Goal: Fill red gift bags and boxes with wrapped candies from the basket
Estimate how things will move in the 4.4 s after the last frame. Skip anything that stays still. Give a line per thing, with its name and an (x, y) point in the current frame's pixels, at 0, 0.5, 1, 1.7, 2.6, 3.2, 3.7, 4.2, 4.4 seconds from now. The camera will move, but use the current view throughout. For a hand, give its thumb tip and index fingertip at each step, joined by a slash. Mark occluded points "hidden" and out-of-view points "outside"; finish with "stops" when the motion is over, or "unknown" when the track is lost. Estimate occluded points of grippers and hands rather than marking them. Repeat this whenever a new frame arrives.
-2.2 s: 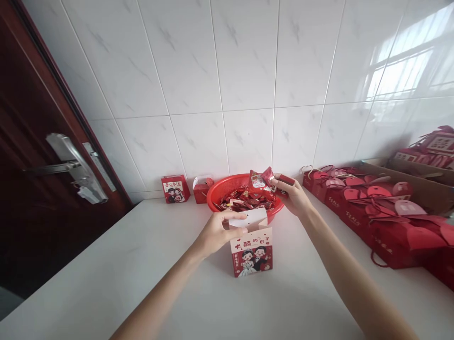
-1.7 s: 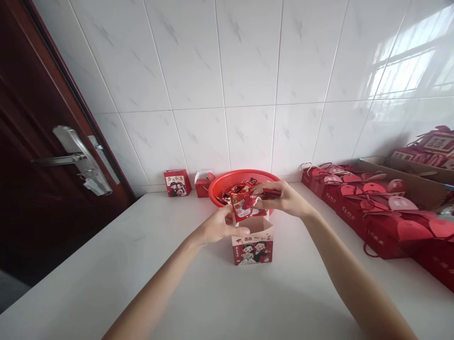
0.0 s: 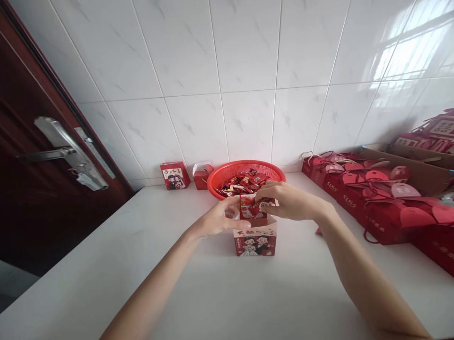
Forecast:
gift bag with cartoon wedding couple: (255, 237) (256, 243) (260, 245) (278, 247) (264, 237) (275, 262) (276, 246) (281, 250) (290, 245)
bunch of red and white candy packets: (252, 208) (259, 216) hidden hidden hidden hidden hidden hidden hidden
small red wrapped candy: (319, 231) (326, 234) (330, 236) (300, 236) hidden hidden hidden hidden hidden
left hand: (253, 227)/(255, 206) (252, 226)/(255, 200) (255, 229)/(254, 201) (273, 242)/(277, 219) (260, 237)/(262, 209) (260, 224)/(259, 200) (256, 221)/(257, 224) (258, 222)/(255, 204) (259, 225)/(251, 202)
right hand: (263, 207)/(257, 210) (258, 216)/(250, 216) (324, 227)/(318, 220) (304, 241)/(298, 226) (284, 219)/(283, 215) (277, 236)/(276, 225) (289, 220)/(278, 213) (287, 221)/(279, 224) (295, 218)/(293, 225)

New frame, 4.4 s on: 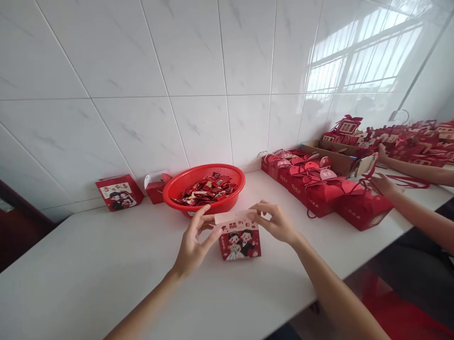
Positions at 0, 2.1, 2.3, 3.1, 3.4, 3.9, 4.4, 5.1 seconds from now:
gift bag with cartoon wedding couple: (239, 237) hidden hidden hidden hidden (337, 212) stops
plain red gift bag with window: hidden hidden hidden outside outside (230, 230) (238, 236) (226, 242)
left hand: (219, 227)/(211, 206) outside unknown
right hand: (249, 212)/(250, 220) (243, 259)/(240, 263) unknown

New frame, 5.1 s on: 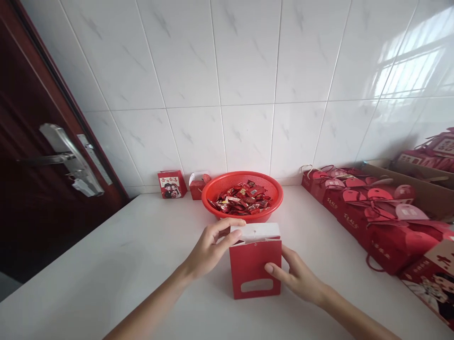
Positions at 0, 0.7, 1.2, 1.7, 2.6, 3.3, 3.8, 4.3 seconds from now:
plain red gift bag with window: (255, 263) (246, 250) stops
beige snack packet with red edge: hidden hidden hidden (241, 185) (246, 185) (245, 189) (249, 182) (252, 180)
left hand: (241, 229)/(247, 225) (227, 200)/(231, 198) (226, 209)/(235, 201) (239, 189)/(236, 192) (240, 182)/(231, 192) (240, 179)/(230, 188) (233, 178)/(233, 188) unknown
right hand: (265, 261)/(257, 249) (257, 177)/(255, 184) (241, 195)/(240, 194) (248, 189)/(245, 188) (253, 182)/(255, 186) (246, 193)/(251, 194) (249, 184)/(250, 187) (252, 182)/(251, 184)

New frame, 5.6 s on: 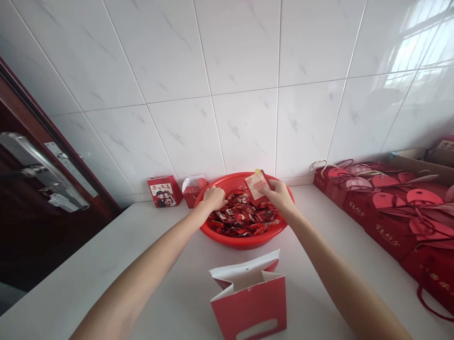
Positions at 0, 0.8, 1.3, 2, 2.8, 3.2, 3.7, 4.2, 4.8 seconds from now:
dark red candy with white emblem: hidden hidden hidden hidden hidden hidden (235, 191) (239, 189) (250, 179)
left hand: (227, 202)/(224, 204) (232, 193)/(235, 186) (227, 191)/(235, 182) (231, 204)/(239, 203) (233, 206)/(231, 206) (234, 188)/(234, 191) (239, 183)/(235, 190) (238, 184)/(236, 188) (247, 182)/(249, 181)

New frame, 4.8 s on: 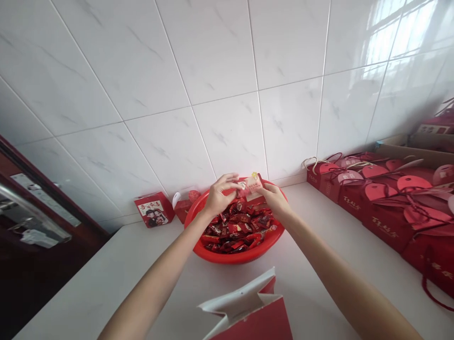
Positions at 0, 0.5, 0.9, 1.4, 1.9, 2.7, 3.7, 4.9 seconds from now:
beige snack packet with red edge: (254, 185) (260, 184) (263, 180) stops
dark red candy with white emblem: (241, 186) (247, 187) (250, 184) stops
left hand: (239, 190)/(241, 188) (240, 193)/(244, 198) (235, 211)/(246, 202) (226, 207)/(237, 198) (222, 199)/(233, 192) (238, 215)/(247, 204) (248, 217)/(245, 218) (242, 200)/(247, 206)

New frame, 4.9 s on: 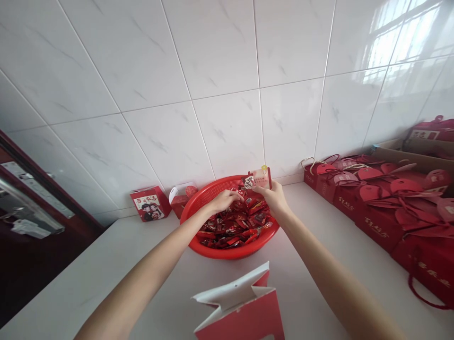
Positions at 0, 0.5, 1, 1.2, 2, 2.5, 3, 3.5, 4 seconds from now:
dark red candy with white emblem: (248, 181) (248, 181) (248, 182) (248, 181) (248, 182) (248, 181) (248, 182) (247, 183) (244, 191)
red and gold wrapped candy: hidden hidden hidden hidden (231, 189) (234, 200) (232, 199) (227, 192) (224, 196)
left hand: (238, 197)/(243, 203) (241, 210)/(250, 204) (240, 216)/(248, 216) (238, 216)/(245, 215) (226, 193)/(228, 182) (228, 191)/(229, 180) (230, 201)/(233, 201) (220, 184)/(226, 180) (218, 186)/(226, 187)

